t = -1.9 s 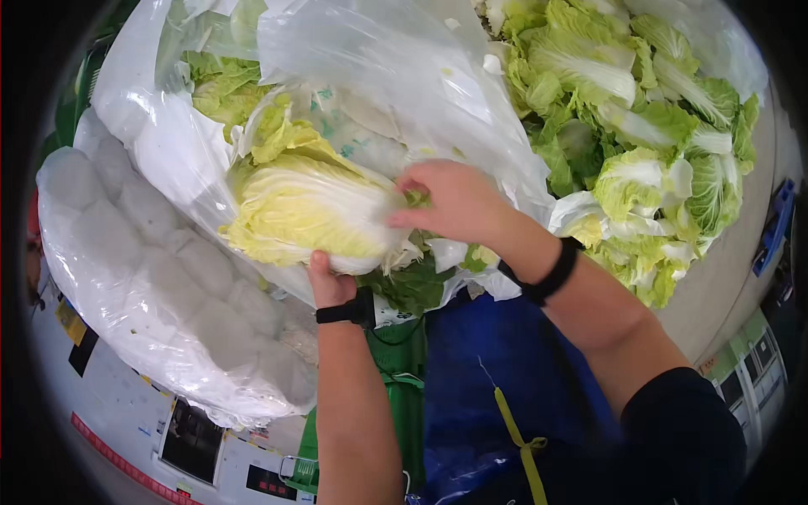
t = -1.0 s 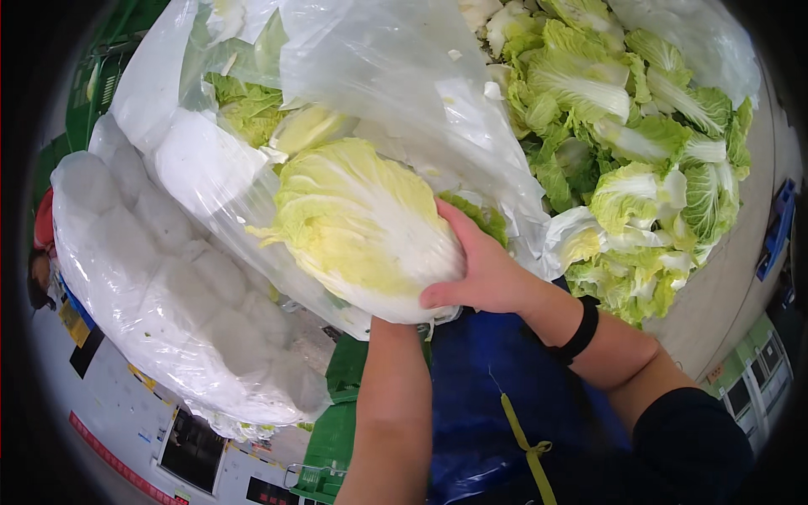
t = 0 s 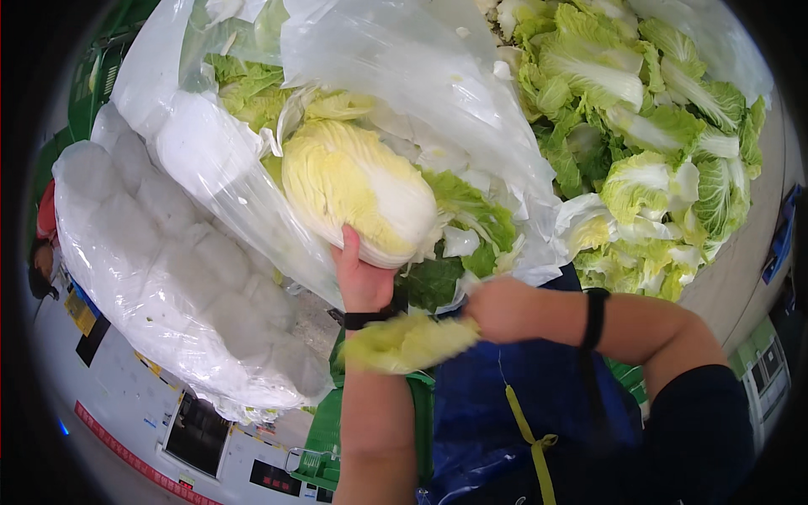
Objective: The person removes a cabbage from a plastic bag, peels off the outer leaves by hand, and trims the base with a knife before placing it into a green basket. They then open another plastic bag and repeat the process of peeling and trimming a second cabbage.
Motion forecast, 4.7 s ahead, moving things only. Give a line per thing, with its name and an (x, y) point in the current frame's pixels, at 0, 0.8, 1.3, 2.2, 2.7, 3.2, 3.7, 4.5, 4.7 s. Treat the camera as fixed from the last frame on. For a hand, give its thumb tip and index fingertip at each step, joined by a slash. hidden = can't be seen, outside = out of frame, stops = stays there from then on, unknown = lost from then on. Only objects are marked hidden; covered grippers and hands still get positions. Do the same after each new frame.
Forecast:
pale yellow napa cabbage: (359, 192) (359, 185) (381, 171) (384, 173) (404, 179) (406, 177) (405, 177) (391, 173) (392, 176)
pale yellow cabbage leaf: hidden (342, 178) (410, 324) hidden hidden hidden hidden hidden hidden
pale yellow cabbage leaf: hidden hidden hidden hidden (443, 149) (534, 351) hidden hidden hidden
left hand: (345, 230)/(350, 206) (323, 266)/(340, 220) (368, 216)/(352, 205) (395, 219)/(353, 201) (391, 211)/(361, 200) (427, 196)/(350, 194) (375, 194)/(348, 191) (362, 207)/(362, 192) (366, 208)/(359, 191)
right hand: (484, 327)/(487, 324) (376, 246)/(389, 187) (439, 311)/(430, 282) (456, 200)/(460, 156) (490, 231)/(469, 200) (577, 343)/(576, 338) (507, 245)/(498, 209) (412, 223)/(436, 191) (402, 235)/(423, 208)

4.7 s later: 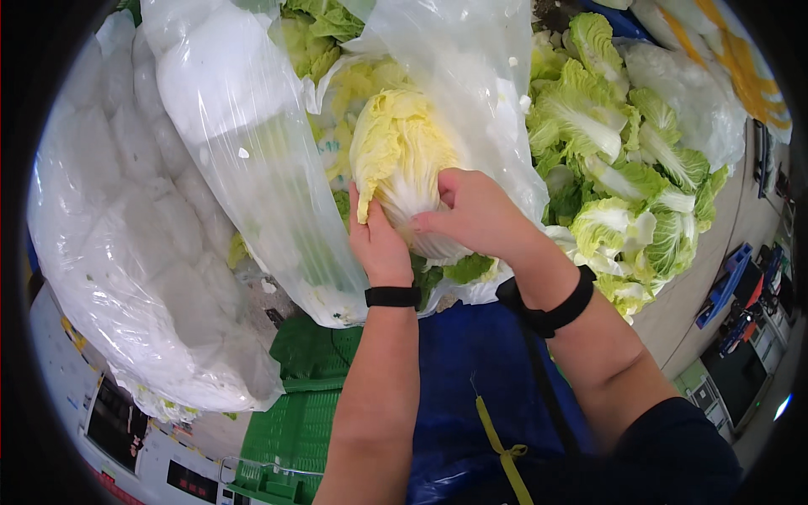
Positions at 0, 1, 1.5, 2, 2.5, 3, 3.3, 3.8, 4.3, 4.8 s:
pale yellow napa cabbage: (407, 170) (420, 172) (413, 177) (413, 176) (408, 169) (421, 173) (421, 168) (492, 142) (528, 188) (498, 270)
pale yellow cabbage leaf: (404, 167) (456, 314) (570, 323) hidden hidden hidden hidden hidden hidden hidden
left hand: (369, 197)/(359, 180) (437, 211)/(357, 183) (419, 207)/(352, 175) (372, 181)/(340, 170) (355, 183)/(364, 164) (381, 229)/(376, 204) (398, 206)/(396, 185) (486, 211)/(442, 188) (533, 273)/(489, 240) (430, 457)/(386, 430)
right hand: (416, 228)/(431, 208) (482, 302)/(468, 296) (586, 348)/(582, 336) (432, 187)/(439, 148) (411, 197)/(410, 184) (556, 286)/(555, 278) (437, 167)/(461, 124) (511, 81)/(485, 95) (552, 137)/(524, 142) (465, 262)/(437, 256)

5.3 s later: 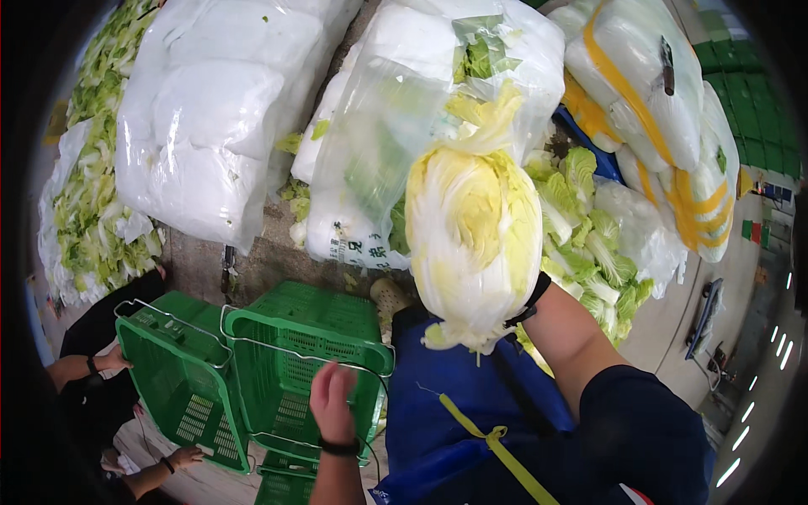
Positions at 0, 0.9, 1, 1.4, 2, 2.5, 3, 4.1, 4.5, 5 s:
pale yellow napa cabbage: (475, 240) (483, 219) (484, 216) (488, 205) (492, 213) (496, 221) hidden (435, 254) (451, 249) (487, 275)
right hand: (449, 214)/(424, 214) (523, 252)/(514, 248) (552, 256)/(552, 227) (524, 273)/(530, 200) (571, 207)/(550, 204) (517, 263)/(514, 229) (556, 212)/(556, 190) (471, 290)/(468, 257) (509, 273)/(477, 225) (538, 262)/(495, 267)

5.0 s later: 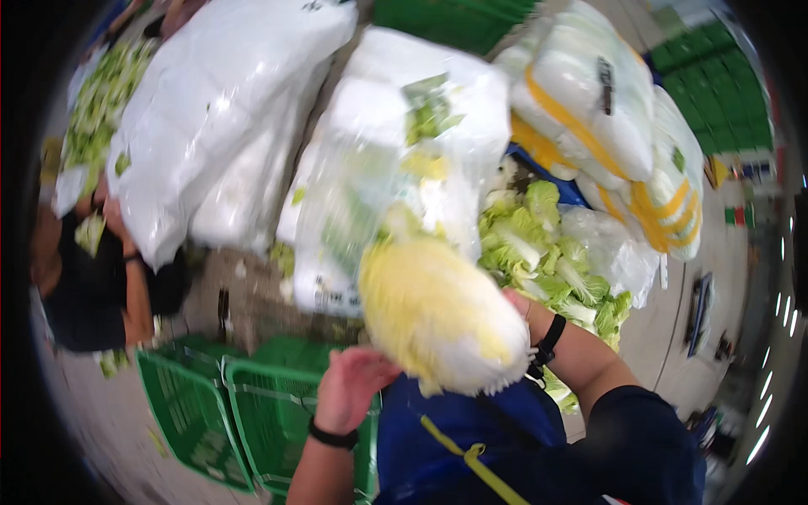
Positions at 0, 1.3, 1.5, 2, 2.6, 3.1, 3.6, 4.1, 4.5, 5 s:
pale yellow napa cabbage: (442, 316) (409, 365) (363, 446) (419, 492) outside outside (460, 427) (482, 359) (534, 418) (578, 449)
dark slotted knife: (606, 86) (631, 166) (629, 326) (656, 415) outside outside (535, 403) (530, 349) (620, 404) (642, 432)
left hand: (328, 348)/(365, 340) (416, 316)/(436, 303) (351, 400)/(381, 374) (398, 459)/(468, 442) (539, 501)/(573, 458) (553, 490)/(566, 455) (456, 382)/(481, 385) (516, 304)/(521, 315) (570, 393)/(570, 382) (587, 460)/(598, 444)
right hand: (484, 299)/(450, 308) (635, 200)/(630, 202) (635, 359)/(629, 350) (610, 440)/(628, 417) outside/(602, 497) (576, 491)/(588, 481) (523, 437)/(521, 409) (537, 377)/(546, 357) (593, 426)/(603, 415) (610, 444)/(621, 438)

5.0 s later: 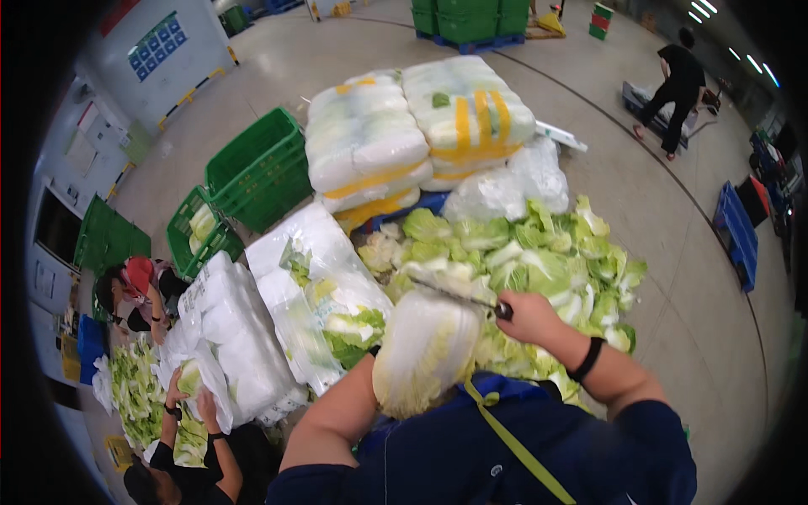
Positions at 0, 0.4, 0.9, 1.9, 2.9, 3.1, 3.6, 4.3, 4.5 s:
pale yellow napa cabbage: (427, 347) (432, 356) (425, 350) (426, 355) (419, 361) (419, 364) (419, 362) (389, 323) (407, 306)
dark slotted knife: (460, 295) (497, 286) (511, 346) (440, 326) (431, 354) (424, 350) (437, 315) (435, 249) (438, 232)
left hand: (459, 348)/(464, 331) (443, 325)/(459, 322) (431, 295)/(452, 294) (413, 292)/(451, 298) (432, 320)/(449, 313) (431, 323)/(450, 317) (417, 312)/(436, 305) (368, 293)/(400, 284) (344, 289)/(383, 278)
right hand: (500, 320)/(501, 308) (494, 345)/(498, 336) (511, 326)/(512, 309) (508, 342)/(506, 321) (504, 350)/(505, 333) (497, 349)/(499, 334) (495, 324)/(495, 311) (439, 302)/(435, 288) (436, 295)/(430, 279)

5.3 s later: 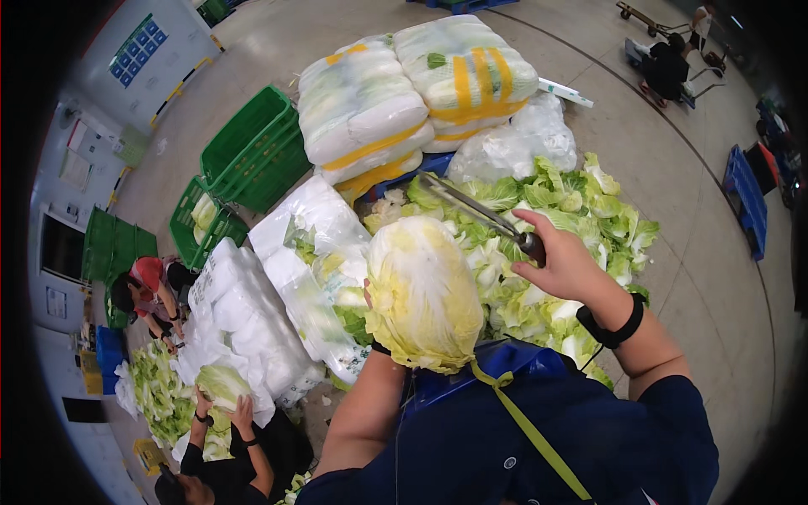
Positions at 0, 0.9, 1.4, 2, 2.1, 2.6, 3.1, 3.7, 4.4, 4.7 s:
pale yellow napa cabbage: (423, 294) (434, 298) (437, 295) (437, 304) (440, 298) (448, 287) (456, 275) (421, 294) (360, 350) (344, 365)
dark slotted knife: (480, 215) (458, 277) (457, 291) (476, 222) (456, 279) (561, 151) (483, 192) (425, 202) (372, 291) (310, 294)
left hand: (386, 273)/(424, 258) (383, 262)/(435, 250) (388, 257)/(440, 247) (398, 258)/(447, 251) (401, 258)/(450, 251) unknown
right hand: (520, 266)/(522, 240) (532, 284)/(525, 260) (530, 287)/(525, 270) (547, 244)/(546, 220) (533, 274)/(527, 255) (574, 207)/(580, 197) (491, 243)/(485, 232) (446, 258)/(431, 251) (399, 289)/(391, 276) (325, 322)/(329, 309)

